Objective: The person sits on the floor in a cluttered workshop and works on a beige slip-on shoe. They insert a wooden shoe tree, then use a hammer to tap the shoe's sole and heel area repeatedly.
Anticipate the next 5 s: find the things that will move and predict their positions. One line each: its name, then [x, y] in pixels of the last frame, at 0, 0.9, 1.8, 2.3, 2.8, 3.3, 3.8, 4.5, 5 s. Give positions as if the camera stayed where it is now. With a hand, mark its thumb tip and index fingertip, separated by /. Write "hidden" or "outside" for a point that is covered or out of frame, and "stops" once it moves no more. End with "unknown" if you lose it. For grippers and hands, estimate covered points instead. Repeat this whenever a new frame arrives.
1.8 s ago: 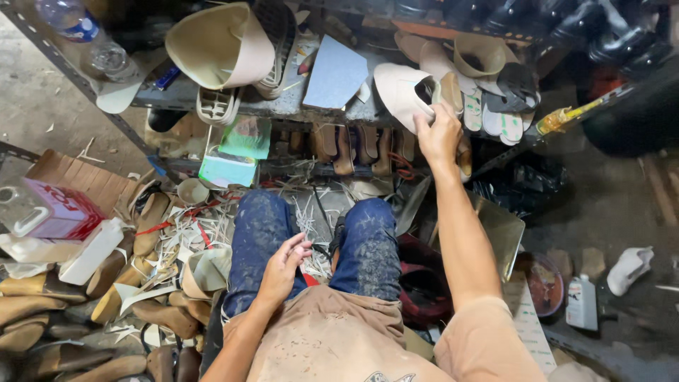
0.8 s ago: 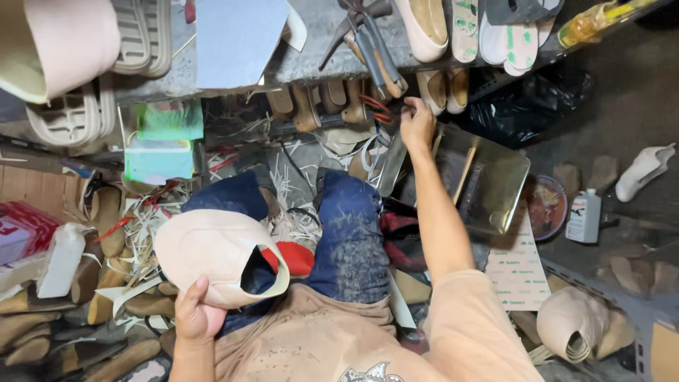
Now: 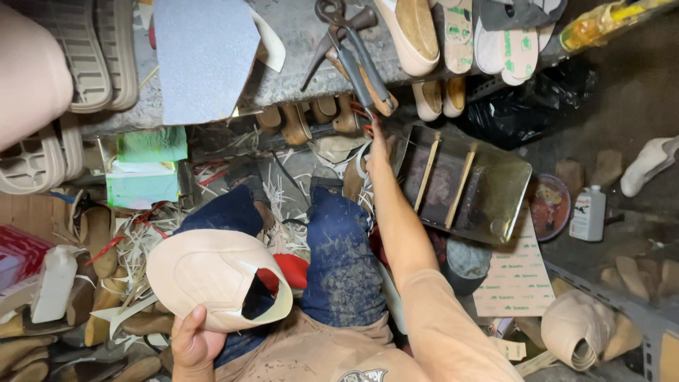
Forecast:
beige quilted shoe upper: [217, 279] [219, 273] [227, 276] [187, 330] outside [230, 317] [243, 307] [226, 308] [229, 297]
red-handled scissors: [367, 119] [517, 79] [488, 26] [488, 26] [488, 26] hidden hidden hidden hidden
light wooden shoe last: hidden hidden hidden [345, 242] [279, 356] [283, 281] [285, 281] [278, 280] [274, 279]
left hand: [200, 314]/[193, 277] [197, 303]/[191, 267] [213, 311]/[199, 279] [211, 340]/[193, 310] [218, 359]/[209, 337] [210, 292]/[214, 286] [202, 293]/[206, 289] [203, 286]/[206, 288] [188, 295]/[188, 300]
right hand: [376, 120]/[388, 132] [539, 44]/[530, 42] [391, 134]/[399, 123] [407, 245]/[380, 255] [309, 381]/[316, 338] [321, 301]/[324, 288] [315, 300]/[316, 274] [319, 289]/[320, 261] [317, 298]/[314, 252]

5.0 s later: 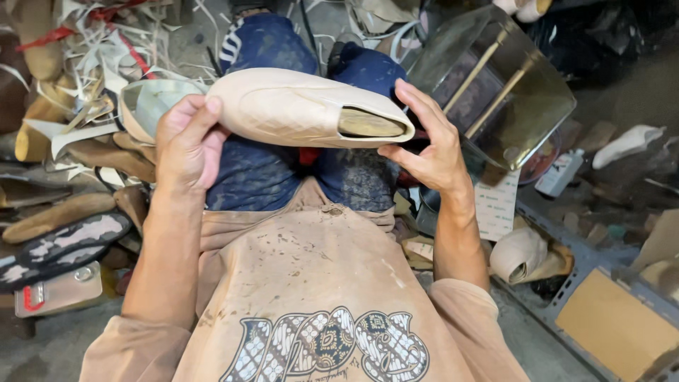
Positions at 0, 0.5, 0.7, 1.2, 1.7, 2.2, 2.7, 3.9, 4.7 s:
beige quilted shoe upper: [308, 109] [346, 145] [352, 190] [352, 197] [369, 207] [368, 209] [363, 195] [412, 194] [399, 195]
light wooden shoe last: [339, 117] [322, 111] stops
left hand: [216, 107]/[213, 115] [310, 181]/[297, 116] [339, 205]/[329, 152] [337, 211]/[319, 152] [320, 204]/[314, 176] [321, 213]/[313, 185] [314, 208]/[309, 186] [405, 173]/[417, 139] [399, 184]/[414, 144]
right hand: [378, 154]/[400, 98] [407, 216]/[418, 208] [393, 253]/[399, 250] [376, 258]/[386, 247] [413, 259]/[417, 251] [417, 250]/[417, 249] [393, 247]/[410, 228] [394, 278]/[398, 270] [425, 294]/[444, 266]

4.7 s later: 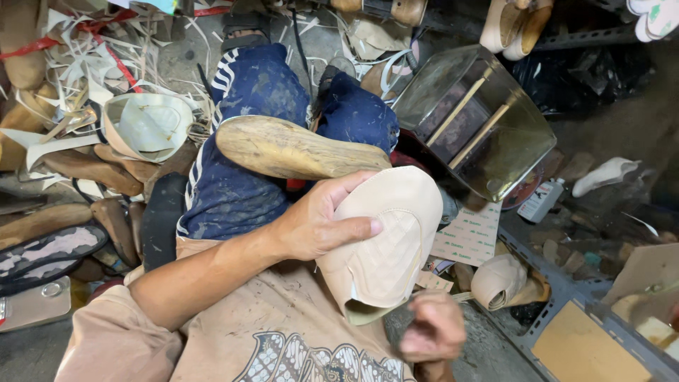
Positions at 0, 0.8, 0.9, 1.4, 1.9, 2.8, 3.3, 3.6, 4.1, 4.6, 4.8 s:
beige quilted shoe upper: [380, 242] [381, 263] [380, 263] [377, 265] [374, 264] [374, 264] [370, 268] [372, 247] [354, 222] stops
left hand: [380, 232]/[397, 189] [383, 254]/[408, 230] [383, 252]/[407, 228] [379, 253]/[402, 228] [376, 250]/[397, 226] [378, 248]/[399, 226] [378, 266]/[398, 239] [374, 257]/[386, 217] [56, 248]/[55, 237] [171, 304]/[173, 298] [172, 295]/[178, 292]
right hand: [405, 335]/[424, 307] [447, 220]/[433, 228] [442, 217]/[428, 227] [442, 219]/[430, 231] [442, 220]/[430, 227] [436, 216]/[422, 223] [440, 241]/[433, 225] [436, 258]/[441, 206] [380, 231]/[386, 211] [361, 237]/[370, 216] [340, 248]/[341, 231]

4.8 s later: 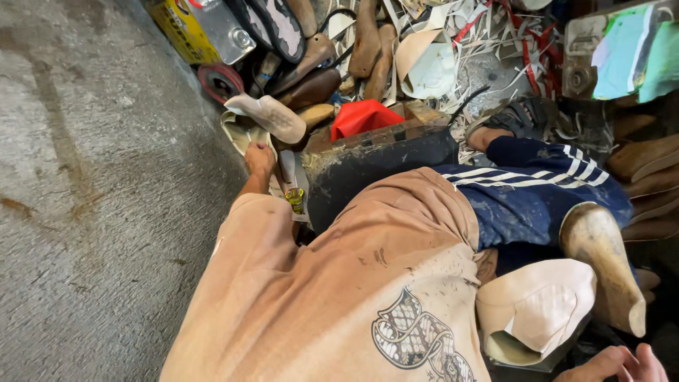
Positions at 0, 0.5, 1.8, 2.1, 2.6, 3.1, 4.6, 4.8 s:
beige quilted shoe upper: [428, 64] [428, 64] [433, 180] [405, 193] [434, 217] [486, 267] [484, 285] [484, 287]
left hand: [265, 145]/[265, 147] [280, 144]/[277, 136] [484, 149]/[513, 118] [465, 202]/[485, 174] [571, 241]/[555, 209] [661, 315]/[641, 295] [619, 329]/[612, 301] [629, 339]/[618, 312]
right hand: [621, 352]/[645, 350] [594, 348]/[609, 341] [580, 250]/[585, 217] [558, 271]/[566, 239] [588, 291]/[590, 262] outside [529, 353]/[537, 351] [507, 348]/[523, 348]

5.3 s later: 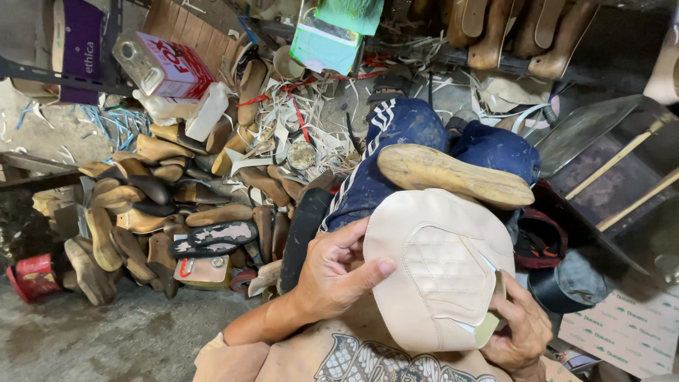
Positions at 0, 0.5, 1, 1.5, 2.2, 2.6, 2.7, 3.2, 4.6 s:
beige quilted shoe upper: [472, 237] [472, 237] [472, 237] [472, 237] [454, 234] [461, 234] [460, 235] [436, 226] [456, 236]
beige quilted shoe upper: [439, 270] [403, 270] [397, 267] [387, 253] [262, 151] [289, 183] stops
left hand: [391, 269]/[394, 228] [357, 268]/[354, 238] [351, 253]/[351, 226] [332, 265]/[339, 233] [231, 176]/[227, 165] [271, 192]/[268, 183] [269, 212]/[263, 209] [273, 306]/[261, 300] [256, 231]/[239, 222]
right hand: [480, 313]/[489, 303] [439, 326]/[454, 295] [433, 326]/[449, 301] [424, 305]/[433, 291] [403, 278]/[411, 258] [398, 274]/[404, 258] [388, 276]/[394, 259] [356, 276]/[362, 262] outside

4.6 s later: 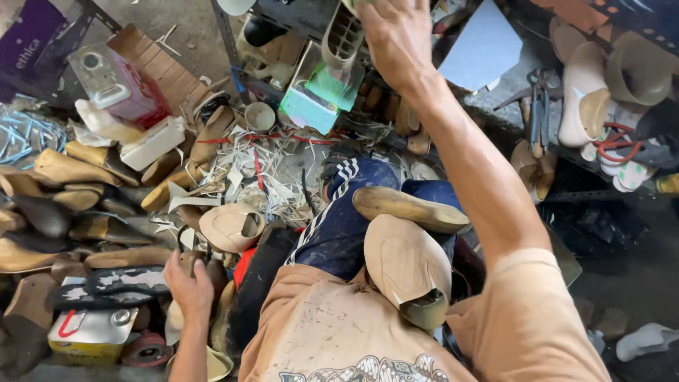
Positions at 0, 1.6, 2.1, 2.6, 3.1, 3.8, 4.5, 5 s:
beige quilted shoe upper: [408, 268] [408, 268] [397, 275] [393, 278] [393, 278] [412, 274] [404, 273] [362, 209]
light wooden shoe last: [411, 209] [411, 209] [411, 209] [411, 209] [430, 201] [492, 164] [502, 151] [502, 151]
beige quilted shoe upper: hidden [297, 259] hidden hidden hidden [312, 45] [312, 45] hidden
brown wooden shoe last: [457, 155] [457, 155] [457, 155] [457, 155] [457, 155] [457, 155] [463, 185] [430, 211]
left hand: [197, 268]/[177, 256] [295, 248]/[293, 220] unknown
right hand: [376, 27]/[363, 15] [389, 284]/[386, 249] [407, 330]/[428, 311] [441, 245]/[461, 211] [455, 234]/[463, 216] [505, 160]/[498, 173] [460, 192]/[465, 195] [459, 219]/[440, 208]

